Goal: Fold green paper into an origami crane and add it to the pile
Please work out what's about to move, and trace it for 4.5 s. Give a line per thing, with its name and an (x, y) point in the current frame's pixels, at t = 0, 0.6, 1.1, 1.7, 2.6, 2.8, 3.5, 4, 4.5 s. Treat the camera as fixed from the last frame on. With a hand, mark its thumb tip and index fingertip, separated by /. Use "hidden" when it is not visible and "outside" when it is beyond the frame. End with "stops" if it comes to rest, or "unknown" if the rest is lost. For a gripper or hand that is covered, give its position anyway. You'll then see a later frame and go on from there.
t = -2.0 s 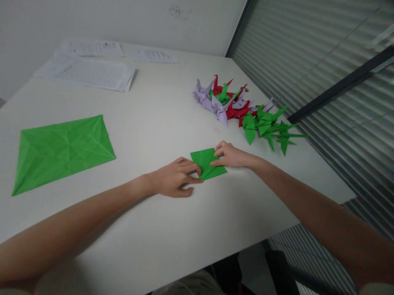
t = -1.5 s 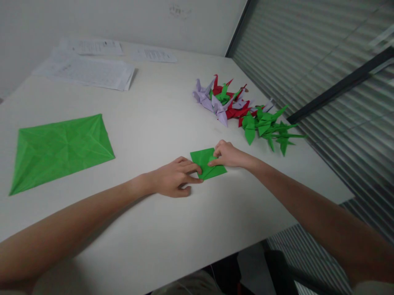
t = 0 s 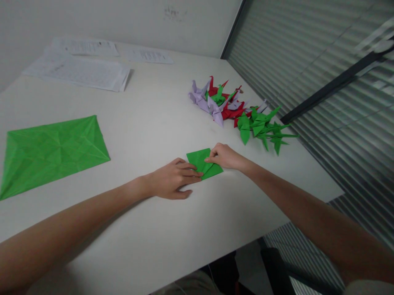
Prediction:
left hand: (192, 192)/(204, 182) (194, 193)/(207, 180) (197, 190)/(205, 179) (195, 186)/(205, 179) (193, 186)/(208, 177) (192, 186)/(207, 177) (194, 186)/(206, 178) (201, 186)/(198, 177) (204, 190)/(201, 175)
right hand: (203, 160)/(212, 165) (204, 160)/(212, 163) (204, 160)/(213, 163) (205, 158)/(212, 160) (205, 188)/(204, 174) (208, 183)/(207, 171) (218, 167)/(215, 162) (205, 185)/(200, 179) (210, 161)/(212, 154)

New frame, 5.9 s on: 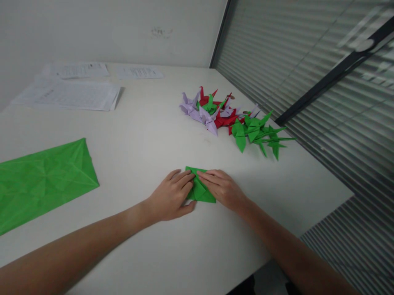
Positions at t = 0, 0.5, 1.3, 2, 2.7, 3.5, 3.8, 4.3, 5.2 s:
right hand: (204, 184)/(195, 179) (203, 185)/(195, 181) (193, 166)/(191, 169) (193, 166)/(193, 170) (197, 175)/(192, 176) (201, 180)/(195, 178) (202, 183)/(194, 178) (203, 182)/(192, 177) (204, 185)/(196, 180)

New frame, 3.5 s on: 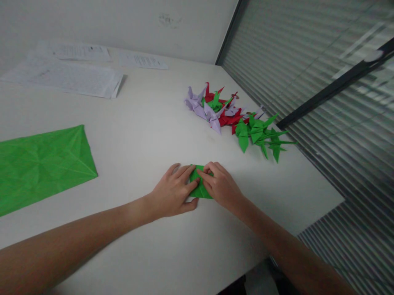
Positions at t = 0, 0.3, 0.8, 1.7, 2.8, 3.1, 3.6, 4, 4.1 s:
right hand: (203, 177)/(197, 175) (204, 180)/(196, 175) (204, 179)/(194, 173) (206, 182)/(197, 176) (206, 184)/(196, 179) (203, 187)/(195, 182) stops

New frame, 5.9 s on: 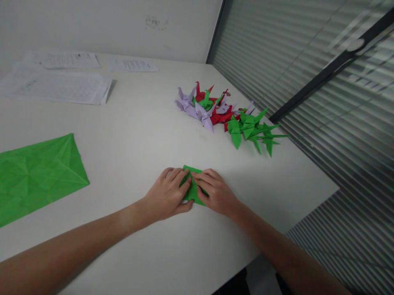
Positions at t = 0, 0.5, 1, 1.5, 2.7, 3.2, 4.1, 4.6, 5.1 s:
right hand: (197, 187)/(187, 181) (197, 187)/(187, 181) (197, 187)/(187, 181) (197, 187)/(187, 182) (196, 187)/(188, 182) (197, 187)/(189, 182) (191, 188)/(191, 184) (194, 196)/(194, 187) (201, 198)/(197, 189)

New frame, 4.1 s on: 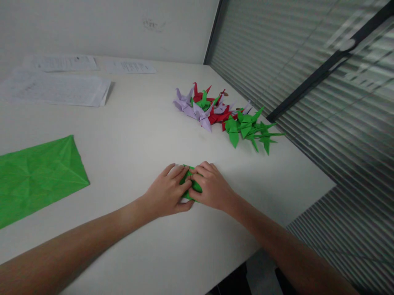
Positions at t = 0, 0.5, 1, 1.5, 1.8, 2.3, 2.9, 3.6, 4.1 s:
left hand: (192, 199)/(191, 183) (191, 200)/(190, 184) (192, 201)/(190, 182) (191, 189)/(194, 183) (190, 192)/(195, 185) (190, 191)/(194, 185) (191, 192)/(194, 184) (191, 191)/(193, 186) (192, 195)/(191, 190)
right hand: (190, 186)/(190, 183) (193, 195)/(193, 185) (200, 196)/(196, 187) (201, 194)/(195, 191) (200, 195)/(193, 191) (199, 195)/(193, 193) stops

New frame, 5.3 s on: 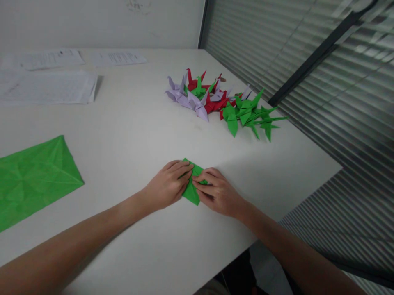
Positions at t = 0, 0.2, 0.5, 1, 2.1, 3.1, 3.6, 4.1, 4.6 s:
left hand: (189, 183)/(196, 176) (190, 182)/(194, 176) (189, 182)/(194, 175) (188, 182)/(193, 175) (189, 182)/(193, 171) stops
right hand: (197, 190)/(189, 188) (197, 190)/(190, 188) (197, 190)/(190, 189) (198, 190)/(191, 188) (198, 190)/(191, 189) (192, 203)/(197, 192) (194, 213)/(196, 190) (188, 186)/(191, 175) (199, 206)/(201, 187)

